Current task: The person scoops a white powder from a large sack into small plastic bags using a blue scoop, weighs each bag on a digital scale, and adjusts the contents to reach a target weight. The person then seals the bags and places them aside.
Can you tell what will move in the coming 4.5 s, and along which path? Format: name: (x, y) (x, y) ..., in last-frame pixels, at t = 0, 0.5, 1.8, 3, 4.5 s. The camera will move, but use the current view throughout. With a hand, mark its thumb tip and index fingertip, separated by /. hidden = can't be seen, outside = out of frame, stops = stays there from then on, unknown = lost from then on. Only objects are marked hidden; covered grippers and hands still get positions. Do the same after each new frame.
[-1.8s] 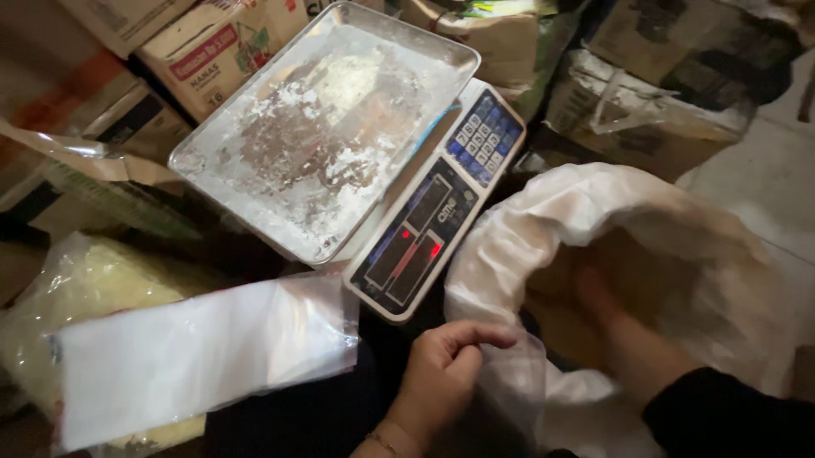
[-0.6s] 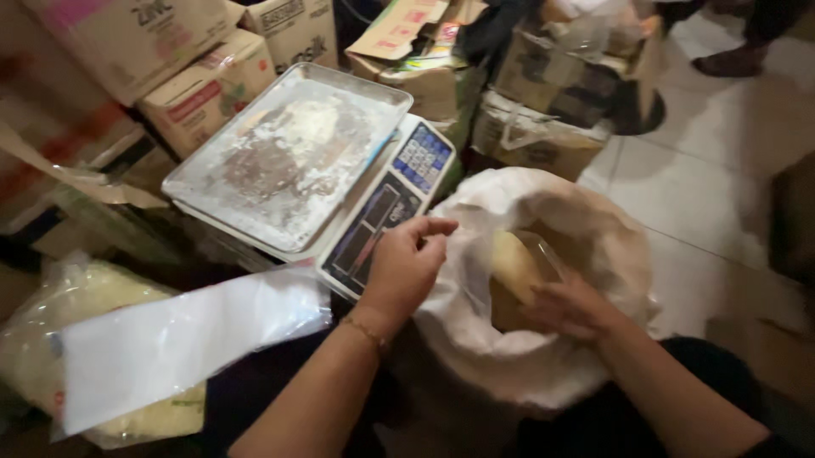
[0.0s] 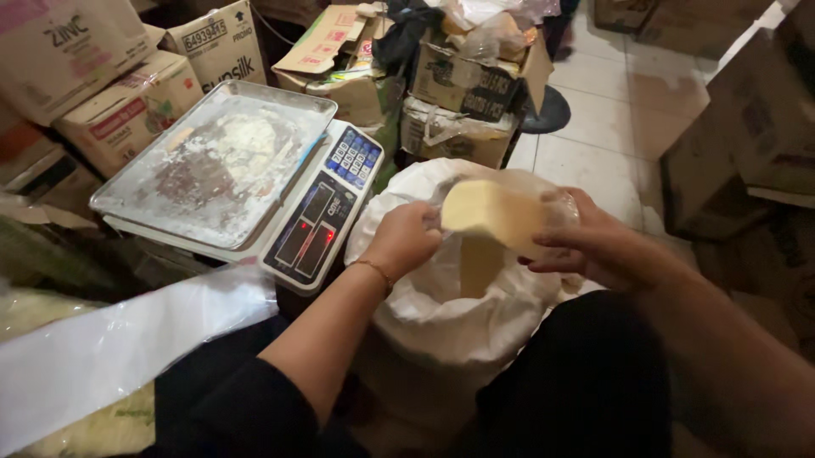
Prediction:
small clear plastic bag: (443, 261) (449, 264) (443, 241) (234, 128) (258, 173)
left hand: (435, 230)/(433, 220) (456, 227)/(450, 204) (435, 224)/(440, 206) (339, 244)/(333, 237) (393, 298)/(393, 285)
right hand: (543, 233)/(544, 198) (528, 213)/(534, 167) (481, 242)/(475, 191) (230, 70)/(245, 94) (437, 309)/(448, 308)

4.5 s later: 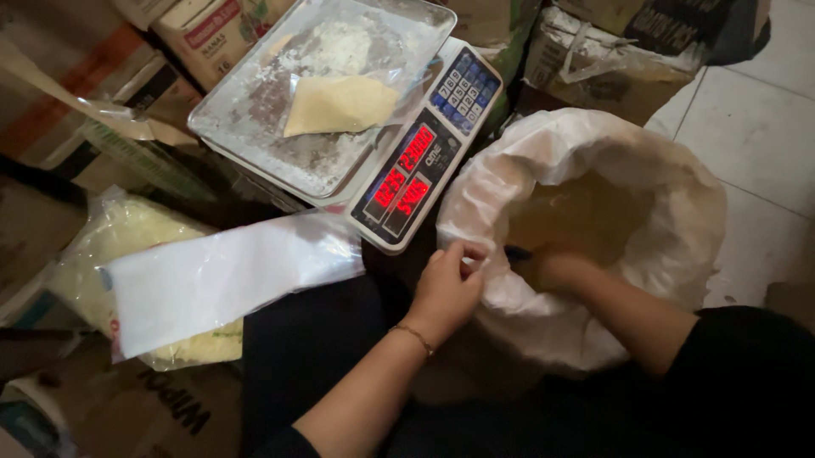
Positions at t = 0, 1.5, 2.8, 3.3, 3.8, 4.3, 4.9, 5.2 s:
small clear plastic bag: (341, 104) (341, 104) (341, 104) (341, 104) (341, 104) (362, 89) (346, 97) (346, 97)
blue plastic scoop: (516, 253) (528, 122) (415, 50) (431, 56) (441, 70) (419, 59) (425, 54) (485, 70)
left hand: (477, 273)/(478, 256) (482, 289)/(465, 253) (474, 288)/(460, 255) (470, 292)/(459, 259) (472, 261)/(458, 225) (343, 111)/(338, 76) (447, 196)/(425, 152) (485, 313)/(483, 279)
right hand: (516, 275)/(529, 275) (594, 147)/(580, 173) (448, 28)/(474, 19) (474, 39)/(495, 35) (491, 62)/(500, 83) (467, 49)/(474, 64) (470, 38)/(484, 44) (554, 72)/(550, 93)

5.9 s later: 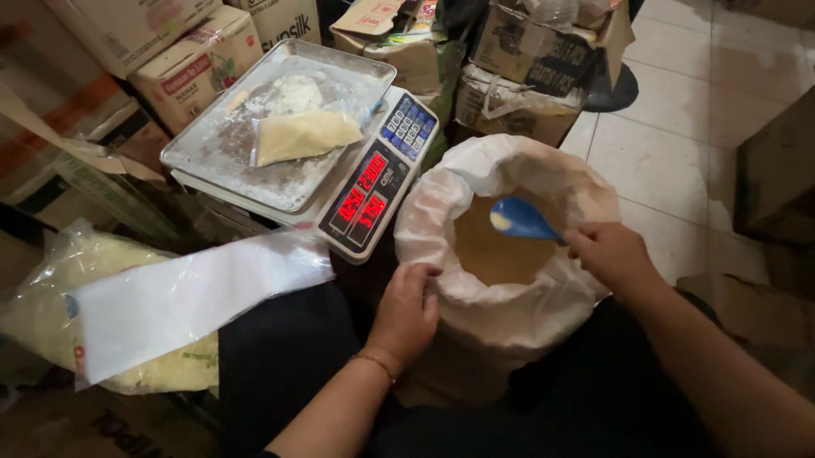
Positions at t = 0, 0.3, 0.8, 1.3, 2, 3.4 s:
small clear plastic bag: (307, 135) (307, 135) (307, 135) (297, 128) (409, 196) (454, 258)
blue plastic scoop: (522, 220) (482, 250) hidden hidden hidden hidden
left hand: (431, 294)/(436, 270) (431, 292)/(432, 269) (410, 285)/(413, 259) (411, 281)/(407, 258) (366, 179)/(351, 153) (458, 253)/(442, 243)
right hand: (569, 236)/(570, 249) (512, 256)/(517, 245) (381, 134)/(384, 107) (332, 93)/(344, 105) (401, 142)/(405, 123) (477, 240)/(484, 233)

